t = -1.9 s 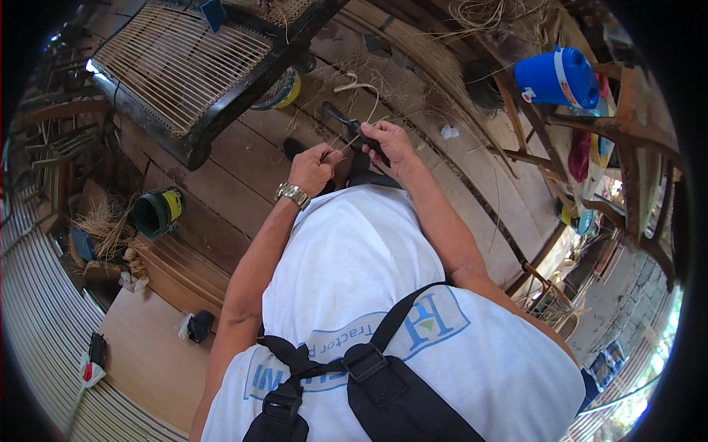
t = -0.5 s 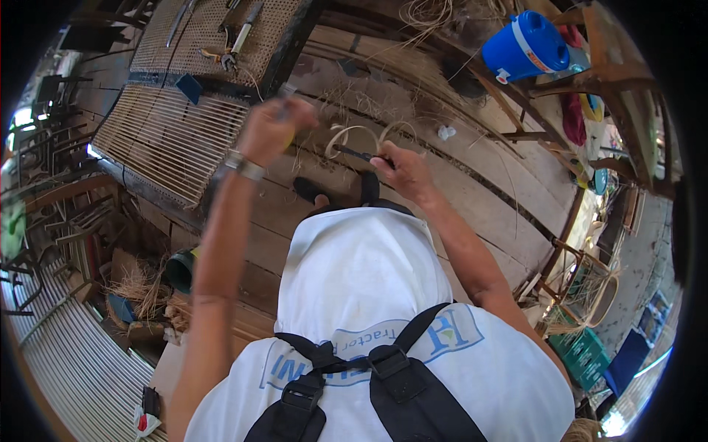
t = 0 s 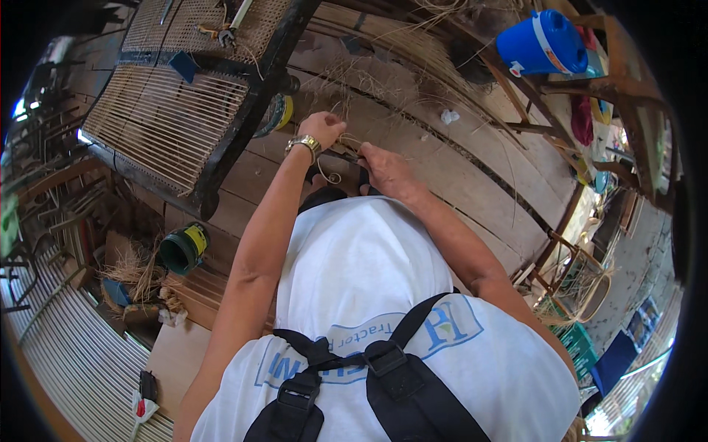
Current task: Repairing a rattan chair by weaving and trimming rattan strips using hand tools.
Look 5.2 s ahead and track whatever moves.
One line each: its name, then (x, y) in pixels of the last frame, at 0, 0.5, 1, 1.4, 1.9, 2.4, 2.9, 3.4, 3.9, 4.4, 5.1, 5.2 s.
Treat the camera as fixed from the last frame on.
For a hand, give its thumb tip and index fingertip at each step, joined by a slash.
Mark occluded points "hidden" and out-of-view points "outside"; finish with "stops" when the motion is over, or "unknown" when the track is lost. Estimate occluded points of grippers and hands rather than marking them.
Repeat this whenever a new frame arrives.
black-handled knife: (352, 158) (362, 170) (421, 141) (436, 134) (373, 130) (530, 129) (387, 112) (480, 119) (341, 160) (446, 111) (413, 156) (408, 162)
thin rattan strip: (345, 144) (360, 149) (390, 156) (372, 172) (366, 108) (396, 190) (364, 162) (376, 173) (356, 176) (364, 181) (355, 132) (365, 128)
small silver blade: (319, 100) (338, 116) (354, 176) (335, 155) hidden hidden hidden hidden (342, 180) (263, 244) (332, 139) (340, 132)
left hand: (348, 124)/(335, 124) (353, 122)/(354, 128) (362, 186)/(360, 189) (331, 156)/(323, 154) (320, 114)/(324, 113) (244, 271)/(245, 271) (332, 177)/(336, 178) (271, 224)/(272, 225) (350, 186)/(347, 190) (275, 245)/(277, 247) (344, 155)/(346, 160) (354, 146)/(357, 151)
right hand: (364, 163)/(366, 158) (379, 171)/(382, 172) (426, 144)/(421, 149) (447, 140)/(443, 147) (384, 134)/(379, 140) (530, 127)/(524, 132) (403, 115)/(404, 122) (484, 121)/(485, 125) (361, 151)/(365, 157) (453, 108)/(455, 114) (433, 148)/(434, 151) (425, 153)/(427, 157)

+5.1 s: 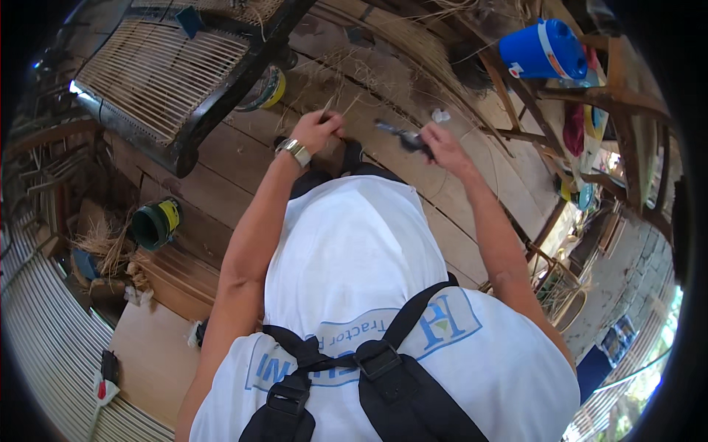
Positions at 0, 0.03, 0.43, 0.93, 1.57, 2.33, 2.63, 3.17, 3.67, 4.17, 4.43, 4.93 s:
black-handled knife: (406, 138) (400, 142) (368, 133) (352, 136) (390, 110) (343, 130) (391, 106) (365, 112) (384, 112) (371, 108) (334, 126) (423, 90)
thin rattan strip: (351, 106) (361, 101) (396, 121) (364, 143) (358, 145) (369, 123) (349, 147) (346, 148) (362, 135) (349, 150) (345, 131) (348, 153)
small silver blade: (326, 109) (336, 103) (358, 143) (349, 154) (312, 176) (340, 138) (289, 183) (304, 171) (318, 161) (328, 141) (333, 132) (322, 142)
left hand: (336, 126)/(337, 133) (348, 118)/(350, 124) (370, 152)/(366, 154) (356, 158)/(351, 162) (322, 181)/(313, 185) (355, 146)/(351, 157) (291, 192)/(288, 198) (268, 180)/(251, 166) (330, 159)/(323, 168) (257, 180)/(243, 172) (343, 138)/(341, 147) (253, 226)/(250, 234)
right hand: (427, 131)/(428, 135) (419, 135)/(420, 140) (386, 133)/(384, 141) (365, 139)/(369, 147) (400, 108)/(402, 119) (360, 131)/(365, 141) (402, 104)/(405, 113) (374, 109)/(380, 119) (393, 106)/(396, 118) (381, 106)/(385, 116) (348, 121)/(355, 130) (432, 90)/(434, 101)

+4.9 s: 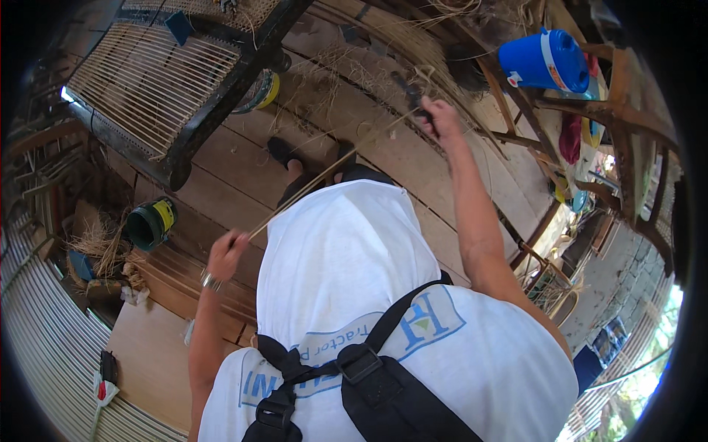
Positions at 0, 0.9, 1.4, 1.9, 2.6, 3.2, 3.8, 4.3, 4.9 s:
black-handled knife: (415, 97) (307, 149) (383, 114) (340, 120) (410, 132) (331, 148) (326, 151) (441, 112) (305, 151)
thin rattan strip: (337, 164) (316, 166) (298, 207) (355, 146) (353, 140) (352, 134) (339, 160) (338, 176) (316, 164)
small silver blade: (311, 151) (292, 169) (312, 157) (335, 145) (231, 247) (328, 156) (324, 162) (224, 255) (303, 172)
left hand: (244, 237)/(242, 244) (300, 178)/(300, 177) (207, 303)/(199, 303) (341, 158)/(342, 164) (236, 250)/(234, 254) (338, 163)/(338, 168) (338, 167)/(331, 172) (236, 261)/(234, 263) (309, 178)/(311, 177)
right hand: (423, 98)/(425, 108) (320, 146)/(327, 151) (393, 113)/(399, 120) (353, 120)/(359, 124) (422, 128)/(424, 134) (350, 150)/(353, 153) (342, 151)/(349, 158) (446, 102)/(447, 112) (320, 143)/(327, 147)

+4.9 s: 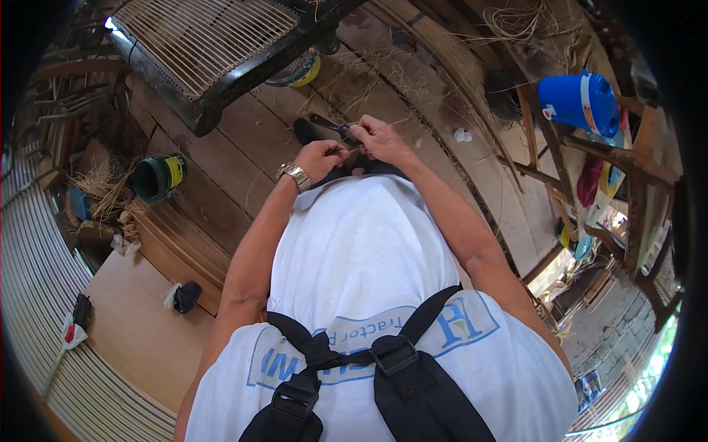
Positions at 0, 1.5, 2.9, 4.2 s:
black-handled knife: (341, 130) (457, 97) (379, 120) (407, 112)
thin rattan strip: (348, 147) (362, 158) (387, 130) (375, 145)
small silver blade: (333, 151) (239, 215) (374, 134) hidden
left hand: (338, 158)/(340, 158) (252, 217)/(253, 220) (385, 143)/(381, 147) (310, 152)/(302, 138)
right hand: (358, 127)/(363, 133) (464, 94)/(467, 104) (393, 128)/(396, 135) (413, 109)/(417, 121)

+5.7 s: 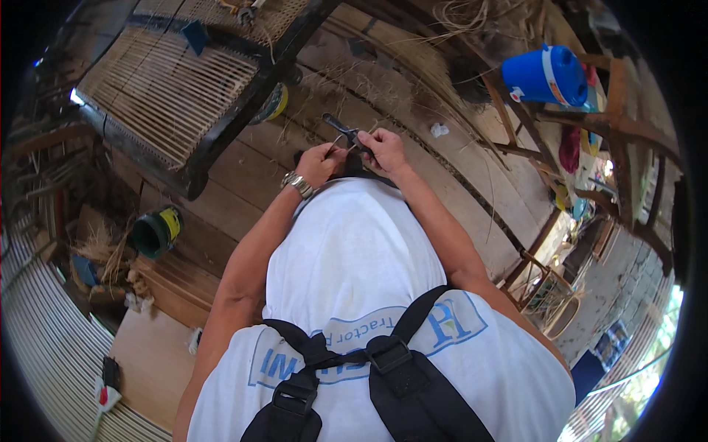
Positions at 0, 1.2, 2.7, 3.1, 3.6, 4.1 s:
black-handled knife: (348, 133) (441, 67) hidden hidden hidden hidden
thin rattan strip: (352, 148) hidden (209, 197) (275, 124) (275, 112) (242, 96)
small silver blade: (333, 146) hidden (274, 125) (197, 210) (249, 123) (225, 132)
left hand: (343, 153)/(341, 159) (236, 261)/(236, 262) (281, 128)/(275, 132) (213, 201)/(209, 210) (258, 124)/(250, 131) (234, 114)/(239, 115)
right hand: (363, 133)/(369, 144) (452, 64)/(450, 74) (302, 94)/(292, 94) (359, 49)/(363, 55) (291, 95)/(294, 103) (268, 81)/(273, 90)

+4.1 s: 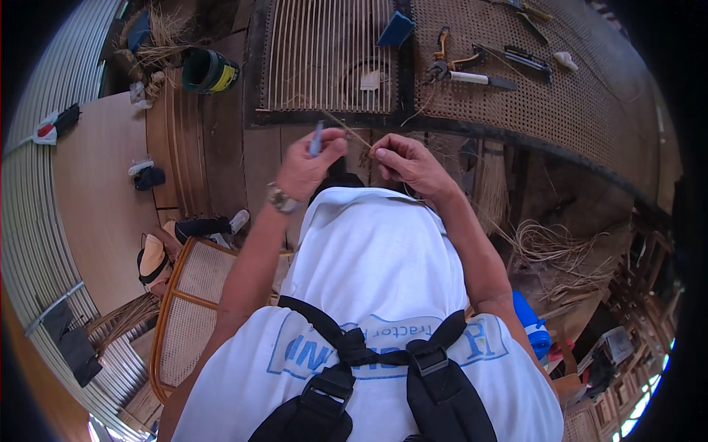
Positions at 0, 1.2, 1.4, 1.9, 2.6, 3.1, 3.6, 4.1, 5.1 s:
thin rattan strip: (354, 135) (249, 96) (245, 103) (235, 97) (233, 110) (245, 99) (253, 133) (251, 170) (143, 117)
small silver blade: (316, 139) (224, 120) (221, 134) (216, 110) (197, 102) (206, 121) (216, 140) (187, 206) (128, 134)
blue sponge: (395, 30) (395, 30) (395, 30) (395, 30) (395, 30) (395, 30) (395, 30) (391, 22) (144, 109)
left hand: (335, 139)/(337, 139) (224, 103)/(237, 101) (216, 126)/(228, 116) (224, 107)/(232, 100) (211, 97)/(209, 93) (190, 134)/(194, 126) (229, 132)/(230, 131) (195, 195)/(197, 196) (130, 125)/(132, 126)
right hand: (377, 151)/(373, 157) (278, 126)/(276, 129) (271, 128)/(271, 131) (262, 123)/(262, 126) (246, 114)/(250, 122) (248, 107)/(251, 114) (275, 126)/(275, 123) (397, 24)/(394, 23) (158, 110)/(164, 102)

